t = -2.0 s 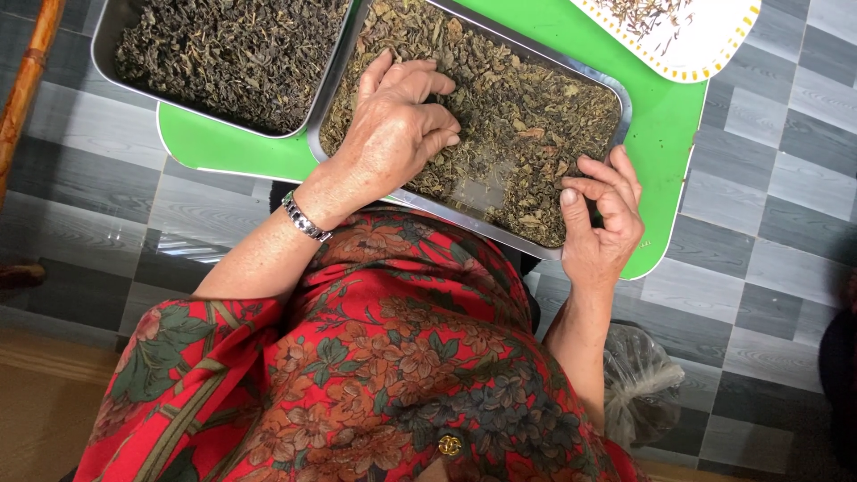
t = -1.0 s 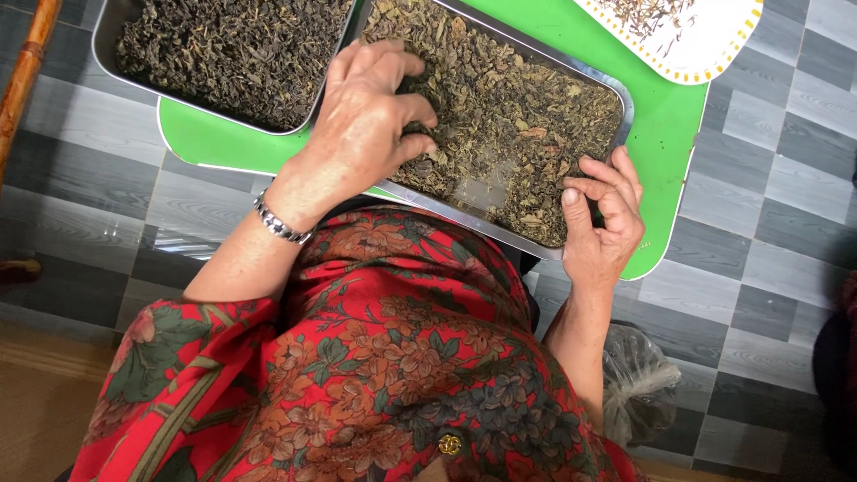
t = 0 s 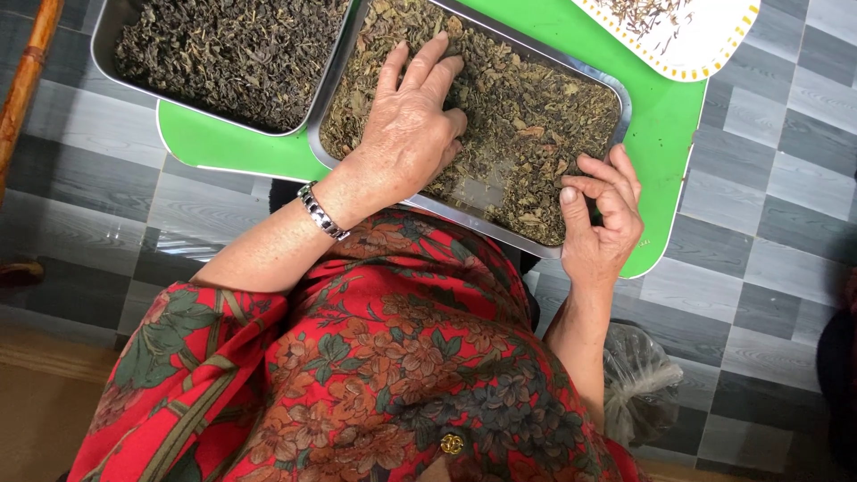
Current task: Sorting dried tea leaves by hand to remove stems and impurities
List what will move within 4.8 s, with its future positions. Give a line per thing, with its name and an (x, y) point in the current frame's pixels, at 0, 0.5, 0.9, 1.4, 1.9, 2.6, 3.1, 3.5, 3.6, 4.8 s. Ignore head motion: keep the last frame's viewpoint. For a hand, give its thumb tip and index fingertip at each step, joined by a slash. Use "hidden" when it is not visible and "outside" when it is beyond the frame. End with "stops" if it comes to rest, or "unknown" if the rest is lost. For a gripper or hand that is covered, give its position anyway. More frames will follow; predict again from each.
small dried tea leaf with stem: hidden hidden hidden hidden hidden hidden (455, 142) (441, 140) (417, 138) (418, 138)
left hand: (449, 147)/(450, 131) (461, 145)/(456, 137) (455, 139)/(448, 132) (450, 119)/(445, 128) (465, 115)/(460, 119) (405, 122)/(400, 129) (392, 131)/(392, 131) (391, 133)/(392, 131) (391, 134)/(393, 131) (389, 137)/(391, 138)
right hand: (567, 187)/(568, 181) (568, 187)/(566, 180) (567, 188)/(567, 181) (567, 188)/(566, 182) (566, 187)/(565, 180) (501, 155)/(504, 149) (466, 148)/(463, 140) (468, 148)/(459, 139) (466, 144)/(461, 141) (472, 146)/(468, 151)

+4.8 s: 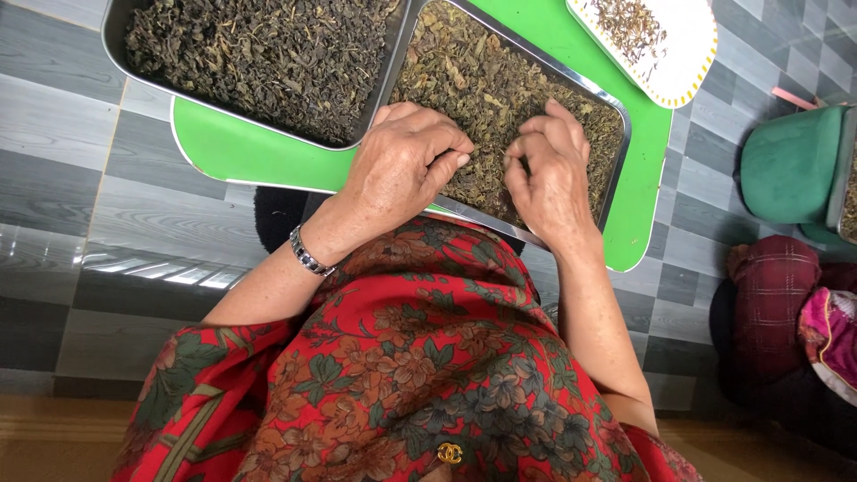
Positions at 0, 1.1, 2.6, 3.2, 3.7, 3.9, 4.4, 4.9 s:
left hand: (465, 153)/(467, 154) (469, 108)/(472, 125) (472, 131)/(471, 130) (468, 132)/(472, 133) (470, 136)/(469, 136) (469, 135)/(467, 138) (470, 134)/(463, 140) (490, 153)/(490, 154)
right hand: (516, 159)/(513, 163) (516, 177)/(516, 176) (513, 164)/(515, 162) (513, 158)/(522, 158) (495, 162)/(501, 149) (496, 164)/(496, 146) (495, 158)/(501, 155) (518, 164)/(520, 161)

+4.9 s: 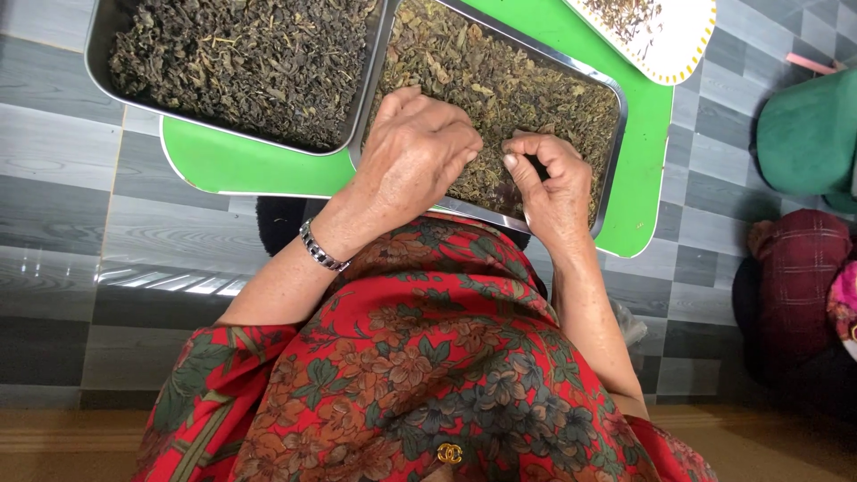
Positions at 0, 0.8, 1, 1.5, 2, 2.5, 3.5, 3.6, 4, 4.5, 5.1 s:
left hand: (475, 145)/(475, 146) (484, 155)/(487, 152) (489, 164)/(491, 155) (486, 156)/(485, 154) (482, 159)/(481, 155) (459, 159)/(460, 156) (487, 161)/(485, 151) (488, 160)/(486, 152) (492, 158)/(489, 156) (369, 60)/(379, 62) (307, 92)/(307, 60)
right hand: (507, 154)/(509, 150) (505, 155)/(505, 156) (504, 156)/(503, 157) (515, 153)/(512, 147) (501, 147)/(507, 140) (333, 49)/(338, 56) (496, 148)/(497, 144) (498, 157)/(500, 153) (498, 180)/(500, 176) (521, 200)/(523, 195) (521, 200)/(524, 195)

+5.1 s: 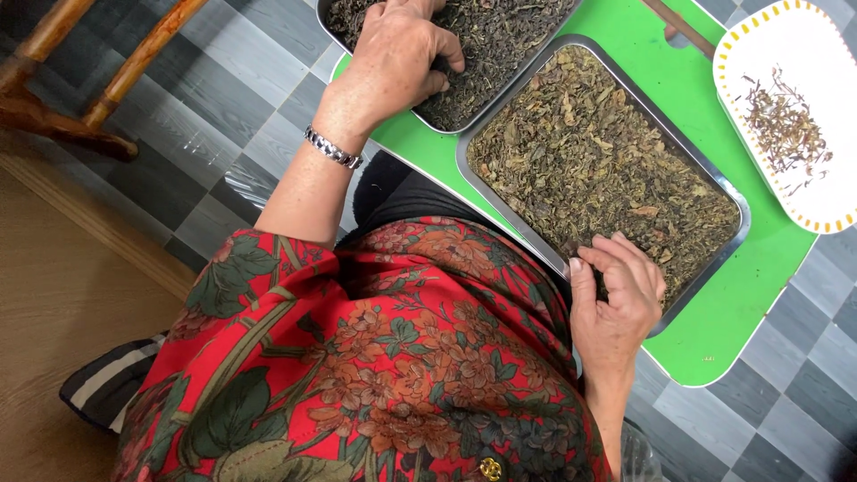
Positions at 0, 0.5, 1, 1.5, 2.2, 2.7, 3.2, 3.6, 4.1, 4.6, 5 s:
left hand: (446, 90)/(459, 66) (460, 23)/(461, 20) (463, 40)/(479, 38) (540, 132)/(557, 126) (536, 96)/(569, 114) (412, 205)/(412, 219) (309, 244)/(312, 247) (287, 221)/(307, 213) (284, 189)/(303, 184) (312, 247)/(326, 240) (342, 272)/(350, 264)
right hand: (579, 256)/(584, 253) (581, 258)/(583, 255) (581, 257)/(583, 253) (581, 255)/(582, 250) (588, 258)/(588, 257) (735, 323)/(739, 321) (704, 307)/(716, 303) (693, 306)/(702, 302) (705, 309)/(715, 303) (723, 297)/(737, 286) (644, 199)/(668, 177)

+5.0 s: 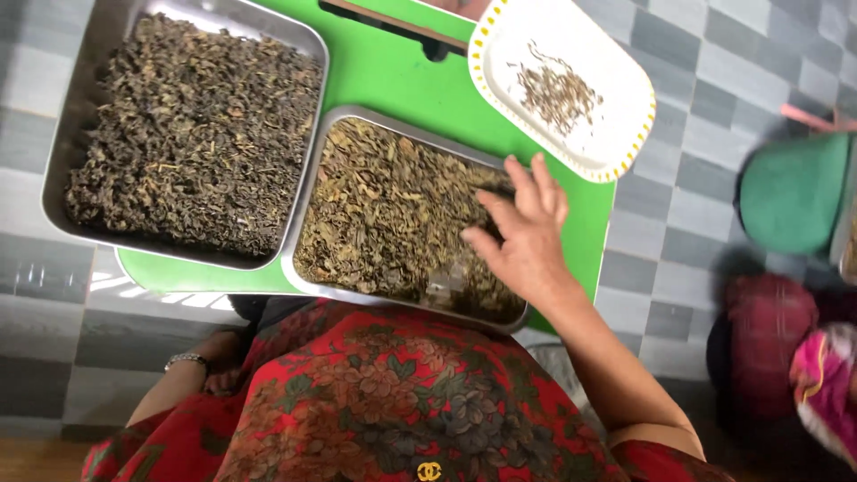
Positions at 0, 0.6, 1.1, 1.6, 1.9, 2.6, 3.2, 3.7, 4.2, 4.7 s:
left hand: (264, 361)/(268, 347) (260, 348)/(262, 342) (243, 335)/(244, 348) (407, 277)/(392, 279) (462, 251)/(459, 249) (457, 264)/(457, 259) (454, 236)/(450, 246) (446, 230)/(440, 247) (448, 255)/(466, 239) (466, 242)/(461, 252)
right hand: (471, 229)/(481, 202) (438, 259)/(451, 207) (530, 218)/(538, 224) (561, 253)/(577, 237) (556, 261)/(569, 244) (548, 265)/(556, 247) (545, 264)/(552, 249) stops

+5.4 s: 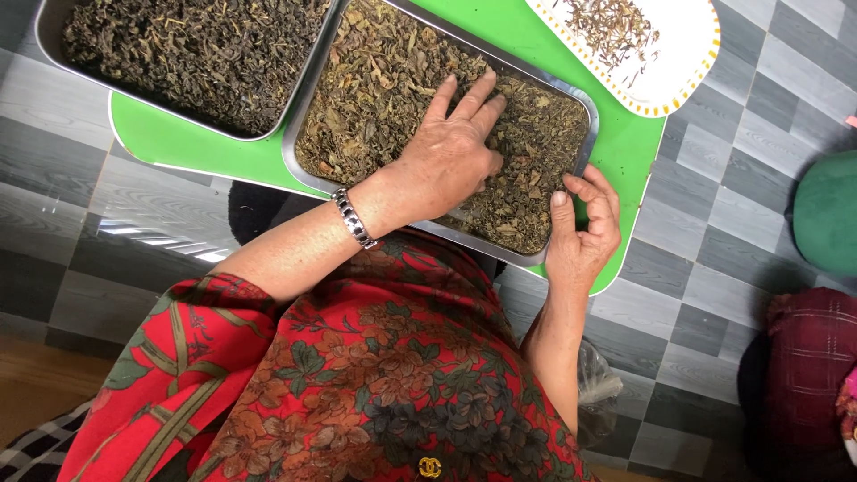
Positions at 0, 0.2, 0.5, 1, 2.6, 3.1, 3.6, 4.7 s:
left hand: (480, 178)/(472, 180) (481, 168)/(470, 177) (498, 128)/(492, 152) (492, 130)/(505, 118) unknown
right hand: (561, 192)/(569, 180) (561, 192)/(569, 180) (560, 192)/(569, 181) (560, 192)/(568, 180) (558, 196)/(561, 186) (556, 193)/(560, 184) (568, 196)/(577, 186) (504, 175)/(516, 138)

